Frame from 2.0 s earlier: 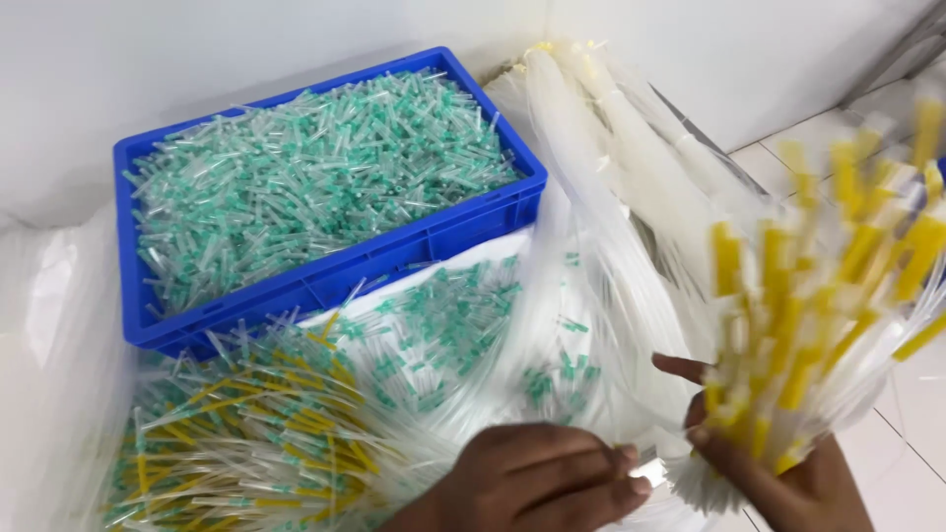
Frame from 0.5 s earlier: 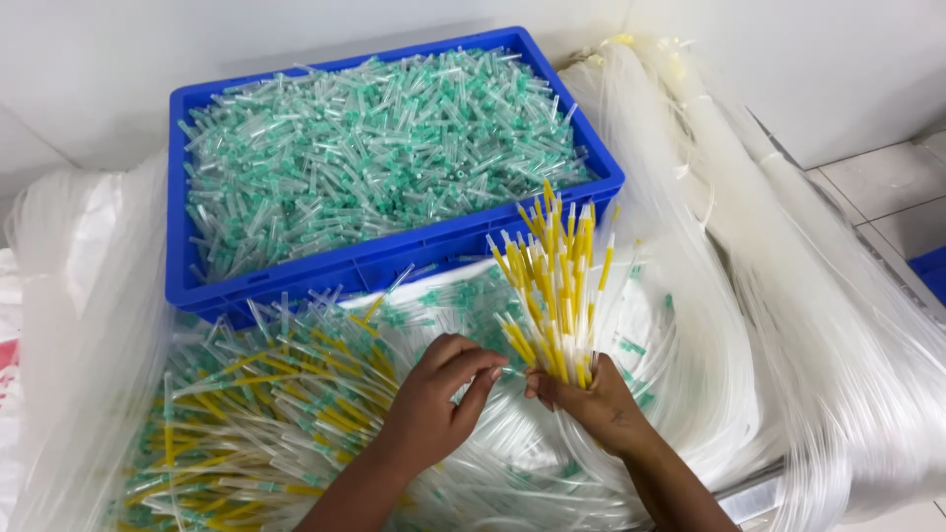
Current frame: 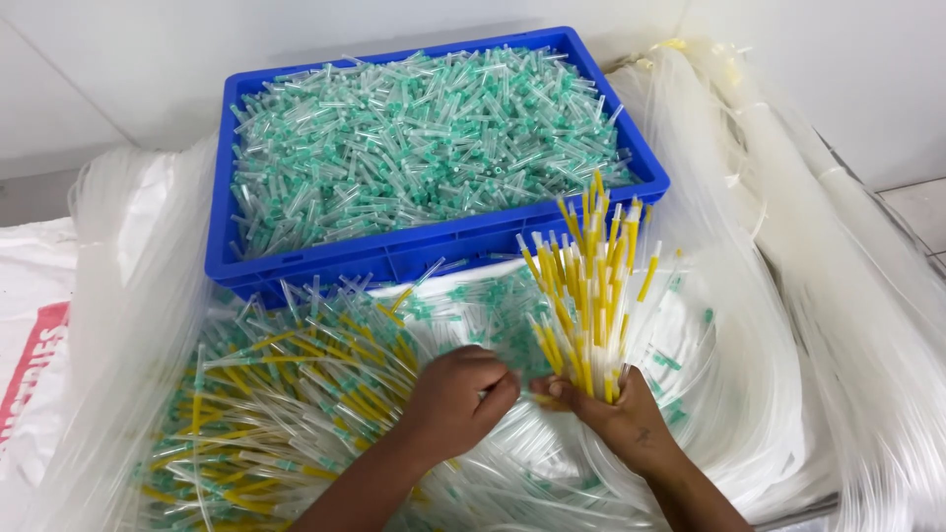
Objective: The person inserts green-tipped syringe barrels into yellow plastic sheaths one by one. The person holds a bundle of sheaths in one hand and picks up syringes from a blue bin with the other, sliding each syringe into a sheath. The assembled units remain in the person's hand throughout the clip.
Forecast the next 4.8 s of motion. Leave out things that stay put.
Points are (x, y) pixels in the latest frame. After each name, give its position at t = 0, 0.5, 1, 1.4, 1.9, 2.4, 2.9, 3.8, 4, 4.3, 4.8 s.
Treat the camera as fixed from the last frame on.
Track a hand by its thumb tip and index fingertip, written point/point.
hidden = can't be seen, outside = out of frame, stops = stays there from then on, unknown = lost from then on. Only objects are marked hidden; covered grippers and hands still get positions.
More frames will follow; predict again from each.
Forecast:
bundle of yellow-tipped clear tubes: (591, 310) (565, 316) (590, 320) (596, 312) (590, 311) (590, 311) (580, 325) (605, 329) (603, 316) (605, 313) (598, 310)
green-tipped clear capped needle: hidden hidden hidden hidden (479, 394) (526, 389) (521, 416) hidden hidden hidden hidden
green-tipped clear capped needle: hidden hidden hidden hidden hidden hidden hidden hidden hidden (467, 351) (514, 388)
left hand: (512, 380)/(489, 392) (506, 372)/(500, 350) (531, 395)/(524, 385) (507, 360)/(501, 362) (499, 388)/(505, 373) (512, 398)/(516, 382) (502, 409)/(480, 420) (506, 378)/(505, 378) (474, 338)/(477, 334) (492, 354)/(492, 338) (524, 396)/(524, 382)
right hand: (557, 388)/(549, 379) (540, 408)/(533, 401) (561, 406)/(553, 391) (551, 407)/(555, 387) (552, 406)/(555, 387) (553, 404)/(557, 387) (545, 415)/(545, 403) (553, 414)/(554, 397) (558, 402)/(560, 383) stops

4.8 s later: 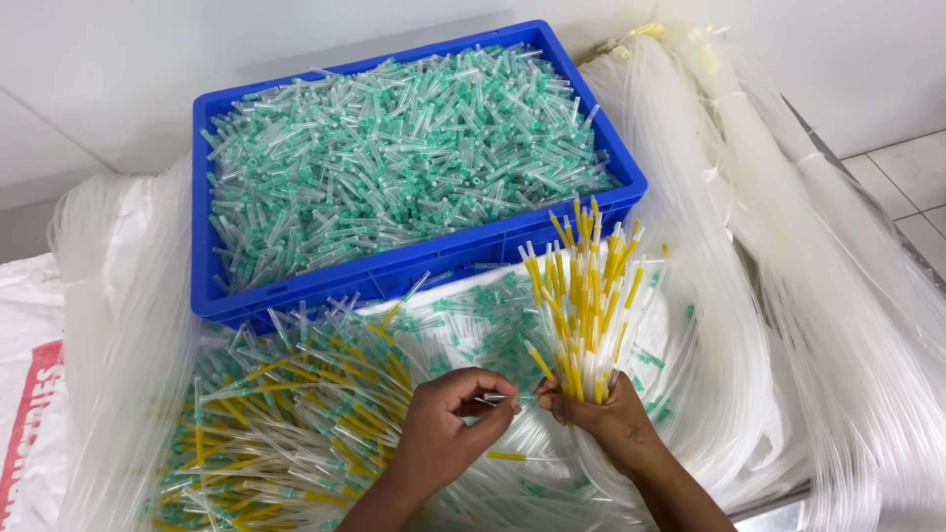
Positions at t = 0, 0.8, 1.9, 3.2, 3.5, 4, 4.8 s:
bundle of yellow-tipped clear tubes: (584, 310) (555, 323) (593, 313) (597, 319) (590, 328) (566, 313) (582, 312)
left hand: (512, 405)/(513, 390) (489, 401)/(479, 363) (475, 331)/(478, 322) (483, 420)/(480, 402) (539, 442)/(539, 427) (508, 389)/(508, 388) (482, 362)/(479, 346)
right hand: (548, 402)/(548, 386) (534, 418)/(528, 410) (552, 395)/(549, 388) (568, 395)/(558, 390) (564, 405)/(557, 402) (539, 410)/(535, 399) (548, 398)/(544, 388)

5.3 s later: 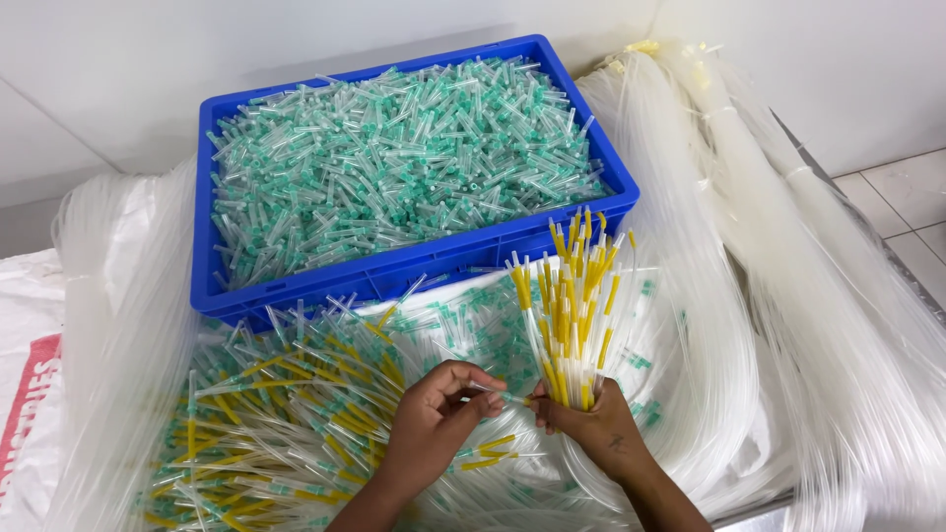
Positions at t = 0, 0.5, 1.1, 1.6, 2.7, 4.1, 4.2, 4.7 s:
bundle of yellow-tipped clear tubes: (572, 318) (577, 326) (546, 332) (553, 329) (560, 333) (553, 331) (551, 335) (550, 354)
green-tipped clear capped needle: (497, 393) (510, 407) hidden hidden hidden hidden hidden hidden
left hand: (490, 397)/(493, 385) (497, 402)/(488, 410) (525, 428)/(516, 412) (502, 418)/(492, 405) (434, 372)/(437, 358) (501, 428)/(499, 414) (504, 431)/(502, 417) (503, 453)/(493, 454)
right hand: (542, 407)/(536, 395) (545, 415)/(545, 402) (536, 442)/(533, 419) (532, 424)/(529, 410) (539, 423)/(533, 415) (532, 425)/(530, 416) (532, 427)/(530, 419) (520, 451)/(519, 427)

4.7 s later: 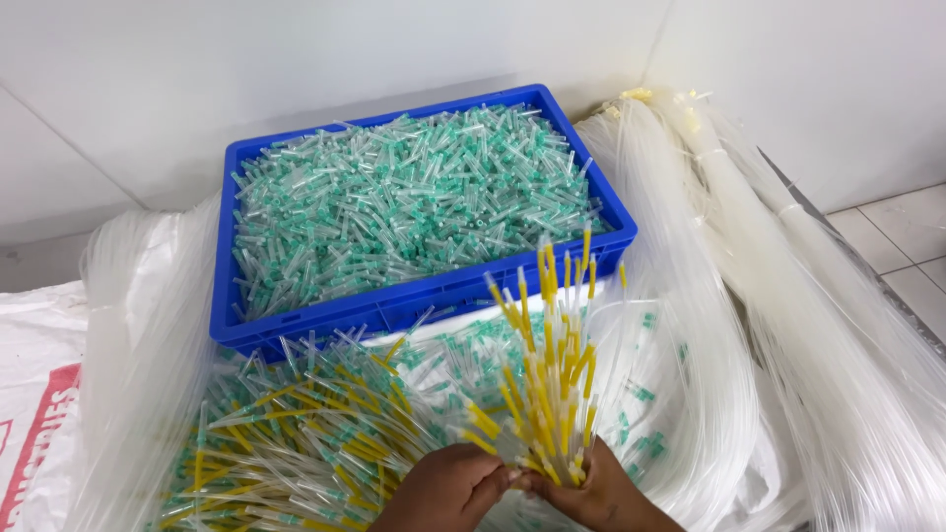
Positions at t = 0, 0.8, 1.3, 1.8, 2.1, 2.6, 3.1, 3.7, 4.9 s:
bundle of yellow-tipped clear tubes: (553, 384) (583, 353) (599, 344) (583, 352) (581, 351) (576, 350) (576, 357) (560, 362) (576, 352)
green-tipped clear capped needle: hidden hidden hidden hidden hidden (511, 415) (506, 443) hidden hidden
left hand: (508, 482)/(497, 484) (515, 418)/(508, 392) (543, 488)/(542, 474) (485, 419)/(472, 415) (476, 403)/(472, 395) (512, 424)/(506, 412) (496, 434)/(482, 441) (536, 440)/(527, 431) (508, 426)/(505, 408)
right hand: (524, 481)/(523, 457) (549, 443)/(541, 434) (565, 417)/(556, 399) (550, 426)/(544, 422) (546, 430)/(540, 427) (546, 429)/(542, 435) (542, 443)/(537, 428) (537, 459)/(530, 445) (542, 436)/(538, 432)

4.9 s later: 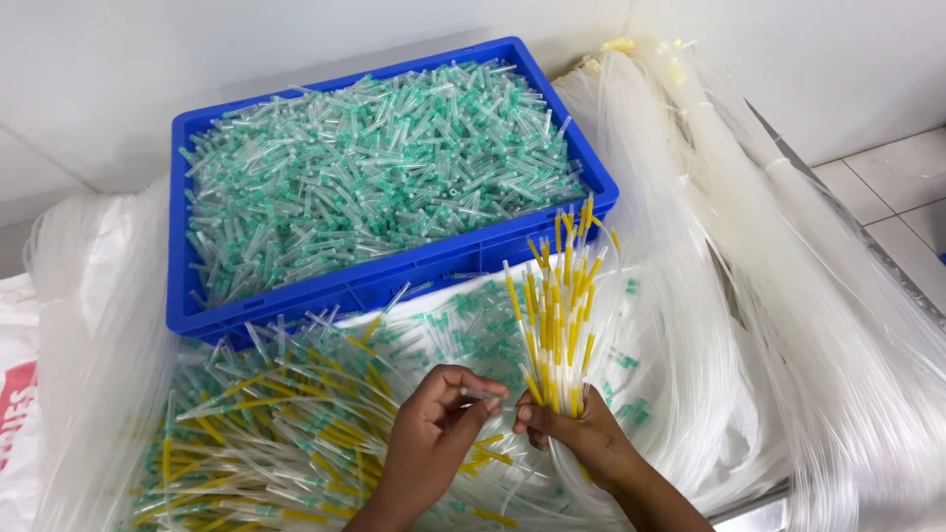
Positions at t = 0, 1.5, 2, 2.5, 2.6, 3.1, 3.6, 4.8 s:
bundle of yellow-tipped clear tubes: (559, 325) (543, 333) (577, 334) (579, 326) (581, 322) (573, 324) (570, 322) (555, 334)
left hand: (488, 407)/(485, 388) (498, 403)/(501, 368) (515, 427)/(513, 413) (469, 357)/(458, 351) (467, 357)/(459, 353) (488, 402)/(493, 385) (486, 400)/(491, 387) (494, 406)/(491, 393)
right hand: (526, 413)/(522, 408) (524, 430)/(519, 421) (535, 421)/(531, 405) (540, 407)/(534, 394) (541, 406)/(534, 393) (536, 398)/(527, 393) (530, 398)/(525, 396) (521, 430)/(517, 415)

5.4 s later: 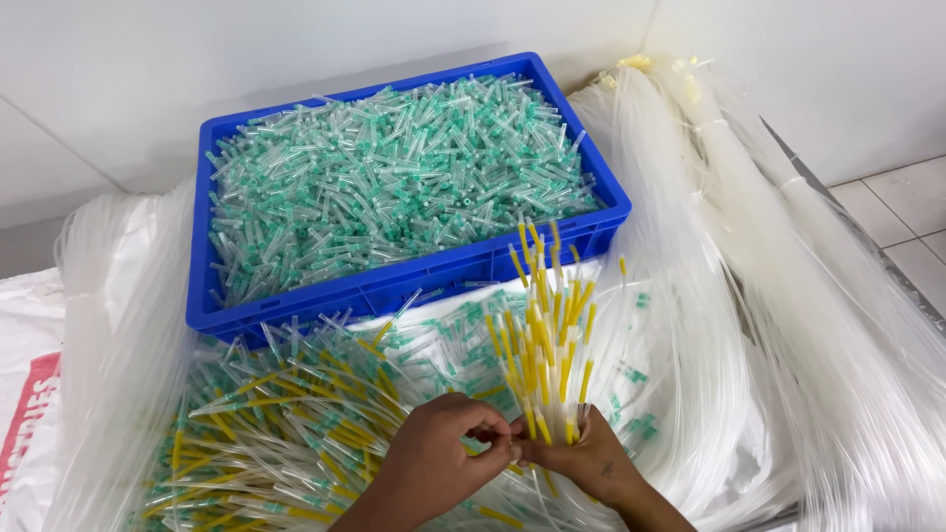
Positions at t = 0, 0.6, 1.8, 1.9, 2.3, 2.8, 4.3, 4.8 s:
bundle of yellow-tipped clear tubes: (550, 352) (564, 342) (568, 345) (575, 346) (555, 353) (584, 338) (560, 348) (550, 347)
left hand: (507, 449)/(503, 432) (427, 362)/(426, 344) (458, 417)/(445, 419) (434, 407)/(418, 410) (478, 402)/(493, 407) (515, 438)/(493, 452) (492, 435)/(469, 452) (516, 411)/(507, 382)
right hand: (520, 447)/(514, 429) (529, 418)/(524, 415) (526, 424)/(521, 422) (532, 420)/(525, 416) (525, 442)/(516, 436) (541, 413)/(536, 403) (528, 444)/(528, 433) (522, 443)/(518, 431)

